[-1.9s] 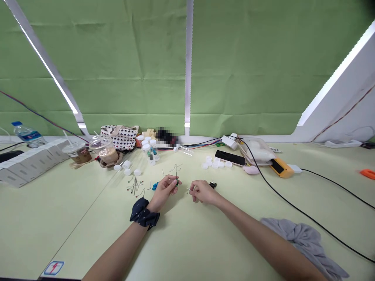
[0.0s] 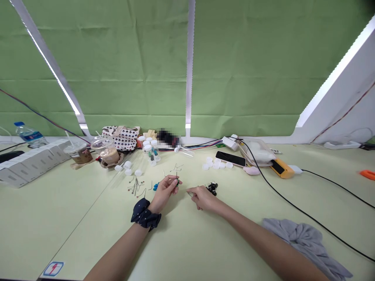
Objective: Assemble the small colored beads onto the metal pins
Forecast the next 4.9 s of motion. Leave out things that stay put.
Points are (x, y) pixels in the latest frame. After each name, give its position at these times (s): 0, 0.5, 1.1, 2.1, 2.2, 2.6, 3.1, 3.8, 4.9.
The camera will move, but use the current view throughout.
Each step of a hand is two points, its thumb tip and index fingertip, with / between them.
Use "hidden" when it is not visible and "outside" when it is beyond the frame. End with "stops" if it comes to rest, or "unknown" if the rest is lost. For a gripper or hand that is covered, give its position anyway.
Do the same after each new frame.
green bead on a metal pin: (177, 180) (177, 180) (178, 180) (180, 184) (180, 184) (181, 183) (181, 183) stops
small metal pin: (190, 194) (190, 194) hidden hidden hidden (186, 185) stops
left hand: (177, 180)/(179, 179) (178, 181)/(179, 179) (179, 183)/(180, 178) (181, 186)/(183, 180) (182, 188)/(182, 184) (182, 187)/(181, 183) (183, 188)/(181, 184) (185, 190)/(180, 187) (185, 191)/(180, 187)
right hand: (195, 198)/(188, 200) (194, 198)/(185, 195) (194, 193)/(186, 191) (190, 185)/(182, 180) (189, 186)/(182, 181) (189, 187)/(181, 183) (190, 186)/(182, 184) (191, 185)/(189, 189) (192, 185)/(188, 188)

